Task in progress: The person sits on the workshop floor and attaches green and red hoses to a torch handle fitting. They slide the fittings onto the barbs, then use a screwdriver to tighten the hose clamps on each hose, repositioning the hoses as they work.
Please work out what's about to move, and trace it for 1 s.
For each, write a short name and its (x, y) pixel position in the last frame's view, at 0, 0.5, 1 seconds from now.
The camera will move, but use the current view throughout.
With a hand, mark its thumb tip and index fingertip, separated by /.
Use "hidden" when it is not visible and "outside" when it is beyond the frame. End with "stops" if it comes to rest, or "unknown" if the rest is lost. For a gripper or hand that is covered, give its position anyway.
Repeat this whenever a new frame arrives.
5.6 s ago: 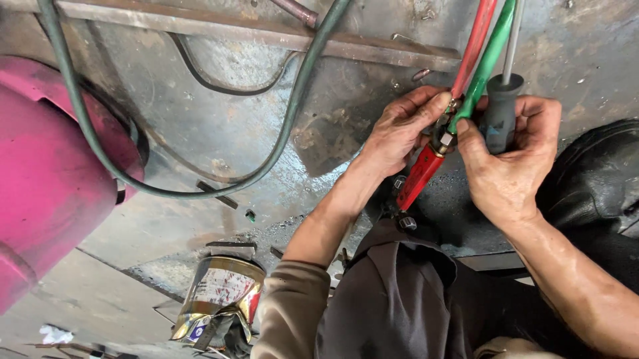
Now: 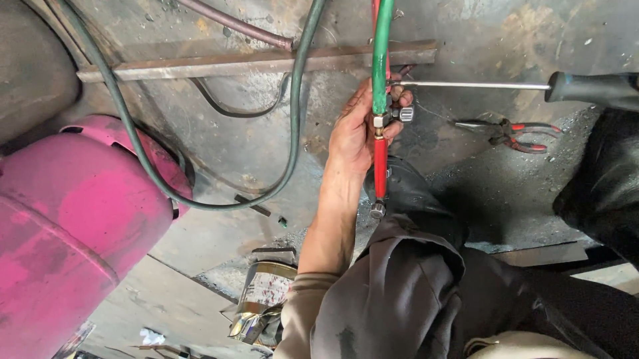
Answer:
red-handled cutting torch: (380, 155) (375, 168) (357, 181)
left hand: (366, 88)/(389, 77) (397, 92)/(394, 62) (386, 99)/(387, 75)

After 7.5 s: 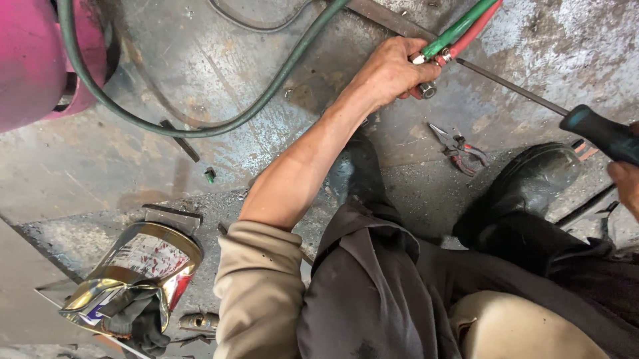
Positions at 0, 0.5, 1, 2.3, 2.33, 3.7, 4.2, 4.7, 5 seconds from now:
red-handled cutting torch: (419, 91) (424, 90) (352, 110) (358, 116) (358, 115) (362, 119) (368, 117) stops
bright green hose: (459, 27) (457, 28) (457, 31) (456, 35) (458, 34) (462, 35) (473, 35) stops
long black-handled screwdriver: hidden hidden (556, 117) (556, 117) (554, 119) (545, 125) (568, 117) (560, 127) (556, 119)
small metal hose clamp: (445, 56) (445, 54) (446, 55) (447, 57) (447, 58) (450, 57) (460, 58) stops
left hand: (438, 72)/(436, 65) (447, 64)/(435, 50) (449, 60)/(438, 52) (450, 66)/(434, 44) (450, 66)/(435, 44) (450, 65)/(431, 52) (456, 66)/(443, 49) (456, 67)/(443, 50) (455, 66)/(438, 56)

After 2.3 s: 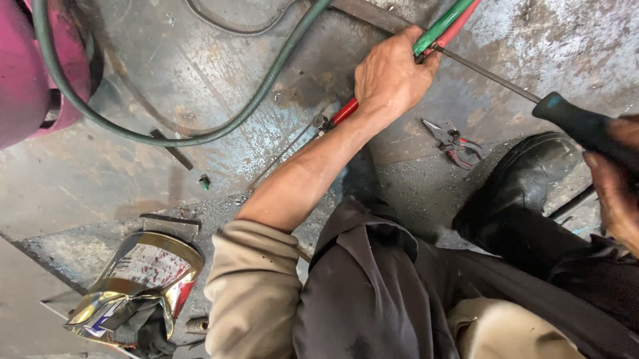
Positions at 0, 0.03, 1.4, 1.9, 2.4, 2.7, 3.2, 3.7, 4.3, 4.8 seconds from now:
red-handled cutting torch: (345, 112) (345, 111) (350, 115) (356, 113) (358, 113) (357, 117) (357, 113) (360, 116) stops
bright green hose: (443, 24) (445, 23) (449, 23) (460, 23) (461, 24) (458, 27) (458, 24) (460, 28) stops
red hose: (458, 24) (460, 23) (460, 23) (469, 24) (472, 25) (467, 28) (469, 25) (469, 29) stops
long black-handled screwdriver: (548, 106) (547, 108) (537, 114) (560, 105) (553, 116) (548, 109) (555, 117) (546, 123) (542, 129) (539, 128)
small metal hose clamp: (434, 47) (435, 48) (438, 48) (448, 47) (450, 48) (446, 50) (449, 45) (449, 50) stops
left hand: (437, 56)/(421, 34) (437, 56)/(421, 34) (438, 55)/(418, 43) (444, 56)/(429, 39) (444, 57)/(431, 40) (443, 56)/(425, 47) (444, 59)/(426, 46) (446, 57)/(428, 48) stops
right hand: (594, 152)/(611, 138) (591, 150)/(611, 133) (592, 171)/(604, 146) (609, 175)/(633, 154) (586, 183)/(624, 148) (578, 168)/(608, 144) (580, 162)/(611, 159) (555, 160)/(588, 133) (538, 158)/(569, 141) (533, 171)/(549, 128)

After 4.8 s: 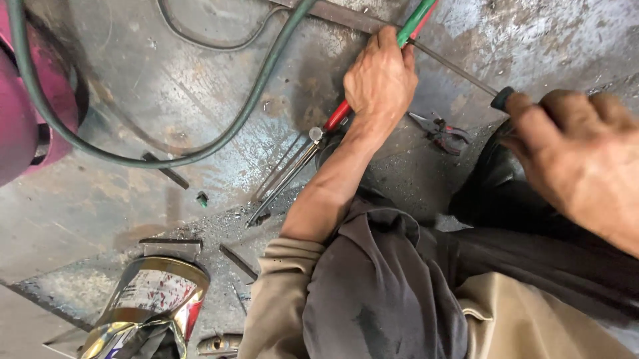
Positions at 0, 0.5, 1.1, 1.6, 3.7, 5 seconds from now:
red-handled cutting torch: (338, 116) (340, 114) (341, 111) (339, 116) (369, 97) (358, 115)
bright green hose: (415, 21) (421, 17) (421, 18) (418, 20) (427, 1) (446, 19)
red hose: (424, 21) (429, 17) (430, 18) (426, 20) outside (455, 25)
long black-handled screwdriver: (503, 99) (512, 93) (509, 86) (500, 95) (530, 85) outside
small metal hose clamp: (411, 41) (414, 42) (416, 37) (411, 42) (444, 11) (443, 36)
left hand: (408, 49)/(391, 45) (410, 48)/(394, 39) (413, 46)/(396, 41) (412, 49)/(394, 44) (437, 30)/(421, 25) (448, 41)/(433, 26)
right hand: (506, 140)/(512, 97) (517, 112)/(531, 89) (523, 123)/(519, 79) (512, 123)/(511, 85) (524, 111)/(536, 95) (461, 35)/(482, 8)

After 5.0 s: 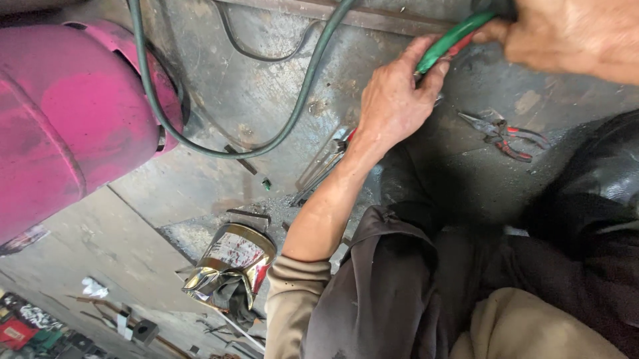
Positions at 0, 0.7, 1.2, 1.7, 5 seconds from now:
red-handled cutting torch: (349, 137) (342, 150) (339, 151) (386, 157) (379, 144)
bright green hose: (451, 38) (443, 54) (443, 56) (432, 56) (451, 47)
red hose: (462, 43) (472, 46) (469, 50) (449, 55) (469, 44)
long black-handled screwdriver: (496, 8) (479, 21) (471, 29) (464, 35) hidden
small metal hose clamp: (446, 57) (452, 62) (450, 65) (441, 64) (443, 74)
left hand: (446, 65)/(439, 44) (452, 70)/(445, 55) (450, 74)/(446, 56) (441, 66)/(444, 56) (441, 90)/(445, 81)

